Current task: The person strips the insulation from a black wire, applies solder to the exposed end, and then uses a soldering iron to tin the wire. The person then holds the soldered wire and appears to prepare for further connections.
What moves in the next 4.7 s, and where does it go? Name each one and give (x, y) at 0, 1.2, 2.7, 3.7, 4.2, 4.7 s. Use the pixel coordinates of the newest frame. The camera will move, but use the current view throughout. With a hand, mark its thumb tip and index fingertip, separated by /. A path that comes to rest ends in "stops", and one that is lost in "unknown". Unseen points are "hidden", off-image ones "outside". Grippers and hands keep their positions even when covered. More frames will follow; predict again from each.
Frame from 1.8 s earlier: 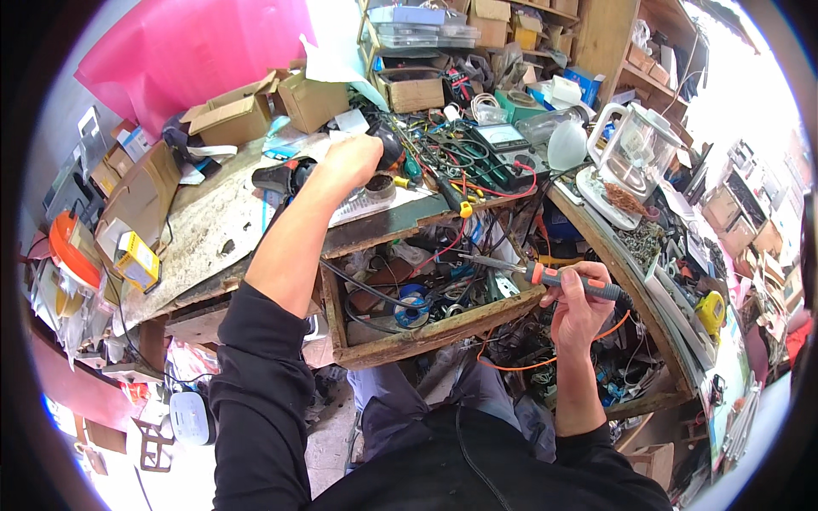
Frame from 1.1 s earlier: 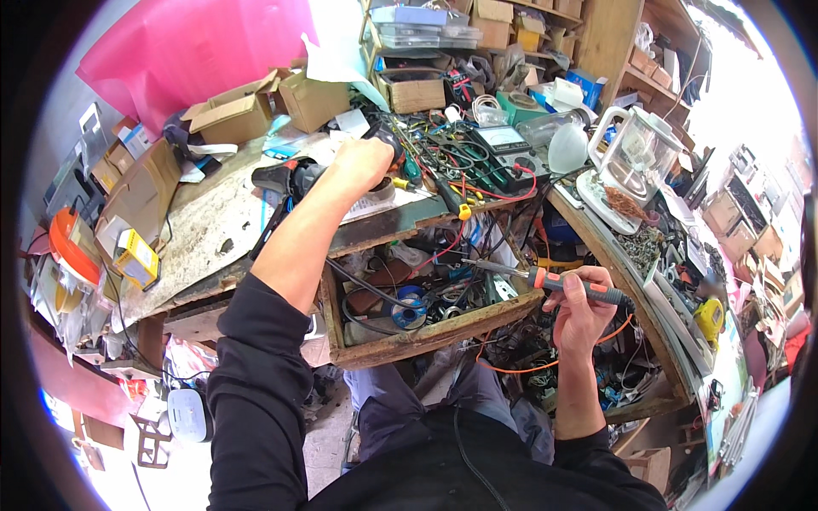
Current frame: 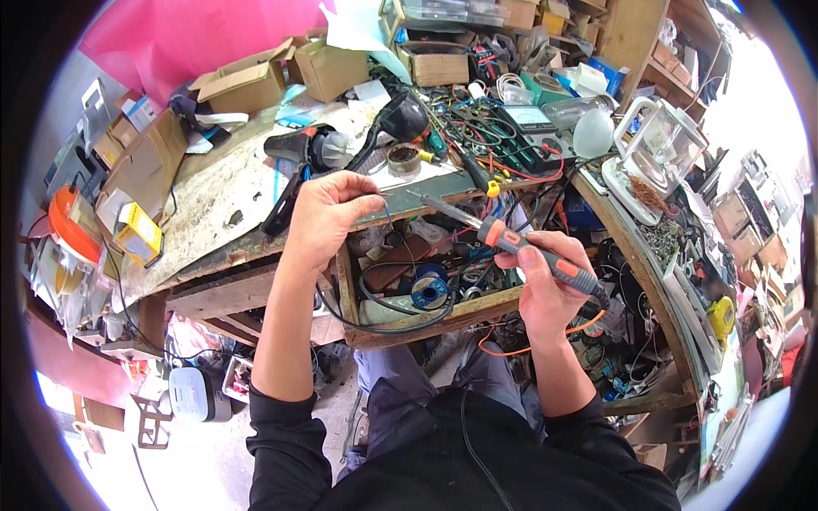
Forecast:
soldering iron with grey and orange handle: (509, 240) (481, 253) (484, 250) (456, 244) stops
short thin blue wire: (386, 212) (387, 229) (385, 231) (297, 221) (305, 225) (320, 217)
black power cord: (373, 331) (373, 331) (373, 331) (344, 330) stops
left hand: (381, 203)/(378, 191) (376, 217)/(375, 207) (375, 221)/(373, 210) (283, 226)/(279, 220) (295, 227)/(296, 221) (316, 227)/(312, 219)
right hand: (523, 253)/(532, 235) (495, 266)/(504, 248) (498, 264)/(507, 246) (475, 249)/(478, 234) (469, 243)/(473, 228) (474, 242)/(477, 229)

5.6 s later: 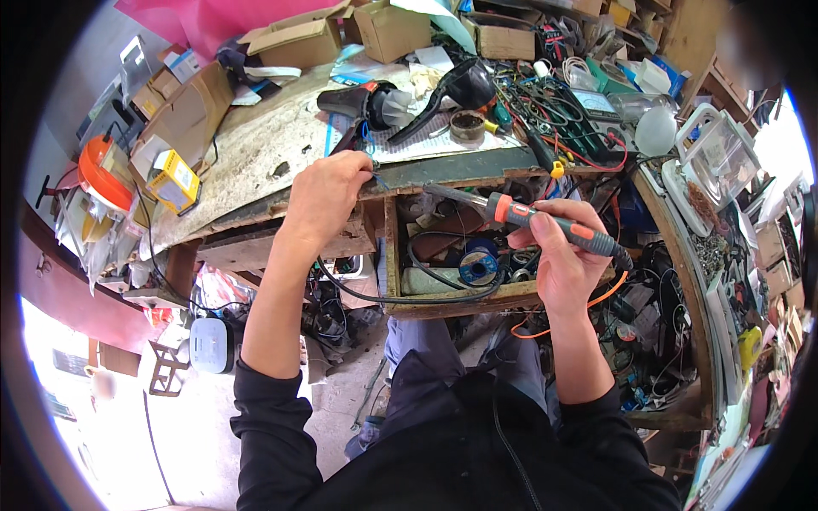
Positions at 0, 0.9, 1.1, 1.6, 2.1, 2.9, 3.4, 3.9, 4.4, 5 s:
soldering iron with grey and orange handle: (518, 213) (503, 214) (500, 214) (503, 214) (501, 213) (450, 194) (445, 192) (446, 191) stops
left hand: (364, 173)/(364, 168) (362, 176)/(363, 166) (361, 177)/(363, 165) (362, 167)/(362, 157) (362, 180)/(364, 161) (355, 181)/(348, 178) stops
right hand: (540, 217)/(541, 205) (524, 220)/(529, 205) (522, 220)/(527, 205) (524, 219)/(530, 205) (523, 219)/(528, 204) (455, 196)/(461, 184) (449, 192)/(453, 184) (454, 188)/(457, 183) (467, 171)/(473, 186) (465, 171)/(473, 189)

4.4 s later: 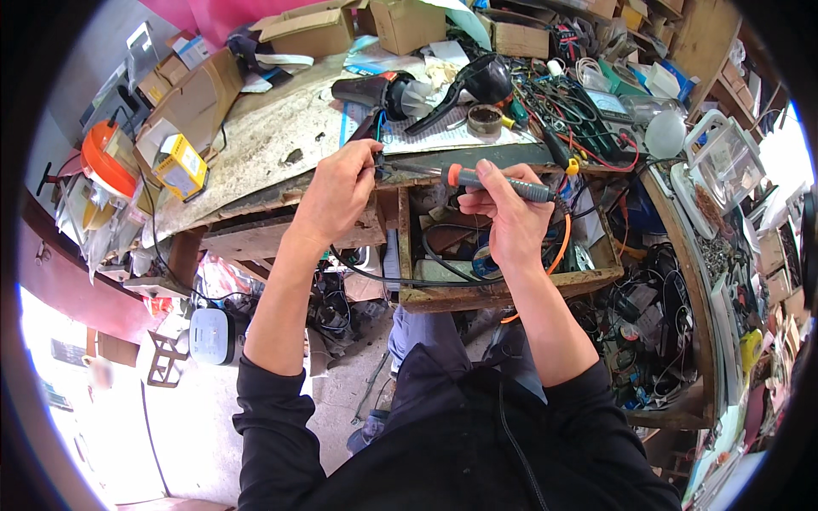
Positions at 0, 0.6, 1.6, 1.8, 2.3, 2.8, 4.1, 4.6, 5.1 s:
right hand: (488, 164)/(492, 179) (485, 164)/(491, 182) (487, 178)/(488, 192) (487, 177)/(489, 188) (490, 177)/(490, 188) (493, 174)/(493, 187) (492, 174)/(493, 184) (491, 174)/(494, 184) (504, 176)/(503, 186)

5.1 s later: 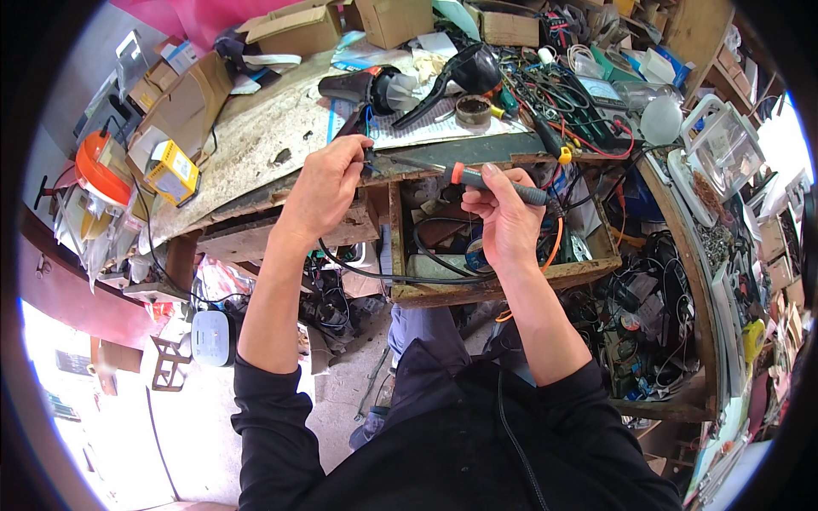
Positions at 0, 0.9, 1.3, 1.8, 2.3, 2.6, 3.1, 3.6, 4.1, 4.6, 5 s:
soldering iron with grey and orange handle: (473, 178) (503, 181) (510, 183) (508, 185) (506, 185) (503, 186) (502, 186) (499, 187) (498, 188) (500, 187) (506, 184)
left hand: (357, 164)/(354, 159) (360, 163)/(362, 149) (359, 164)/(354, 160) (353, 167)/(351, 160) (350, 171)/(355, 150) (351, 164)/(352, 153) (348, 160)/(354, 146) (360, 161)/(358, 152) (353, 143)/(352, 139) (356, 133)/(356, 133) (363, 132)/(358, 136)
right hand: (493, 167)/(494, 178) (529, 175)/(529, 185) (533, 177)/(534, 186) (531, 178)/(532, 187) (528, 177)/(530, 187) (527, 178)/(527, 189) (527, 179)/(527, 189) (526, 180)/(524, 189) (524, 181)/(523, 189) (524, 181)/(523, 190) (530, 177)/(528, 186)

